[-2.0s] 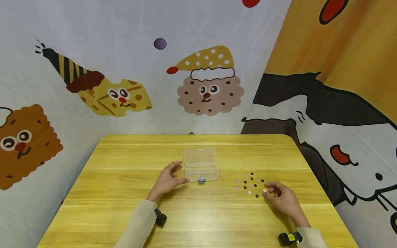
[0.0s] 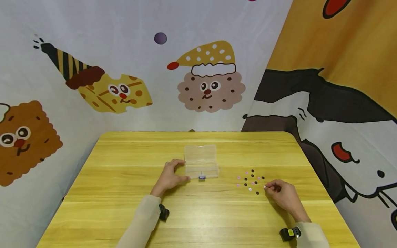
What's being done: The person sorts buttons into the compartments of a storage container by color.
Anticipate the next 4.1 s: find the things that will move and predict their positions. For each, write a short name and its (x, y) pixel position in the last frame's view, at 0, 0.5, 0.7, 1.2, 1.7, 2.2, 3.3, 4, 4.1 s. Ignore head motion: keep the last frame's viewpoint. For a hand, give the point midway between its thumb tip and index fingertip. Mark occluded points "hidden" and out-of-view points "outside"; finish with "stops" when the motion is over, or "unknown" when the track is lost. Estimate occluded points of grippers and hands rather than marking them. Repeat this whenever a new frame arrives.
right hand: (268, 189) (268, 189) (268, 189) (268, 189) (268, 187) (266, 184) (250, 176) (262, 175) (264, 176)

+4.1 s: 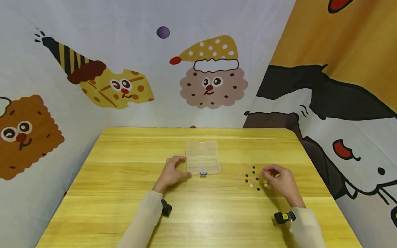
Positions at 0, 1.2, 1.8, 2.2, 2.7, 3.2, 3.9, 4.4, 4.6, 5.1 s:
white button: (265, 185) (265, 185) (264, 185) (264, 184) (263, 184) (262, 182) (258, 177) (251, 172) (246, 171) (235, 167)
right hand: (265, 173) (267, 187) (267, 187) (267, 187) (266, 187) (265, 185) (261, 179) (254, 175) (249, 173) (238, 168)

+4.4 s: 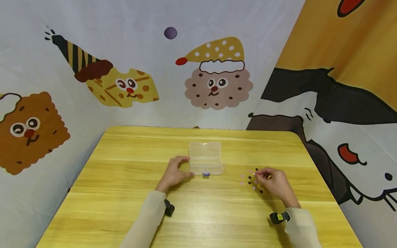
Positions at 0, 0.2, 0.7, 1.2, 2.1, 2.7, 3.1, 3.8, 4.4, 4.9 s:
white button: (254, 174) (250, 172) (239, 168) (228, 165) (217, 169) stops
right hand: (257, 177) (252, 174) (242, 170) (230, 167) (219, 168) (225, 165) (232, 164) (245, 172) (256, 181) (262, 189)

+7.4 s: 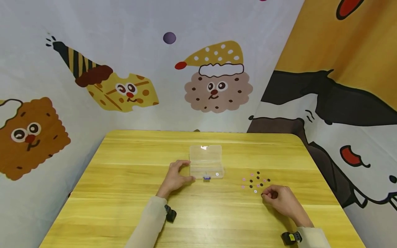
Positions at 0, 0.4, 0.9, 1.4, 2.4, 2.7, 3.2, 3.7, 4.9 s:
black button: (262, 194) (262, 194) (261, 194) (259, 189) (246, 180) (242, 179) (235, 178) (228, 172) (216, 161)
right hand: (264, 197) (265, 197) (264, 195) (262, 192) (249, 182) (245, 181) (238, 180) (230, 174) (217, 163)

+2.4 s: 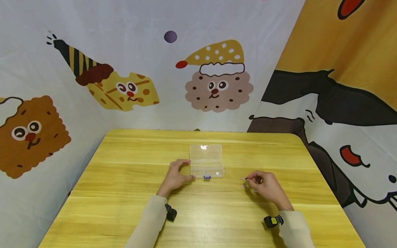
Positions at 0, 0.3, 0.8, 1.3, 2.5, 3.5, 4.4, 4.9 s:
black button: (246, 179) (242, 178) (236, 177) (228, 171) (216, 160) (215, 165) stops
right hand: (249, 182) (245, 181) (238, 180) (231, 174) (218, 162) (219, 162) (231, 163) (240, 170)

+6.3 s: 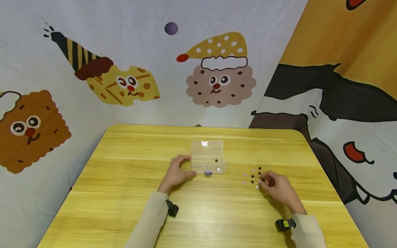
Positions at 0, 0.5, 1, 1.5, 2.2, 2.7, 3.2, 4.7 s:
pink button: (259, 180) (259, 180) (259, 180) (260, 181) (259, 181) (259, 181) (260, 181) (250, 171)
right hand: (261, 181) (261, 184) (262, 183) (262, 183) (262, 183) (261, 184) (261, 183) (252, 173)

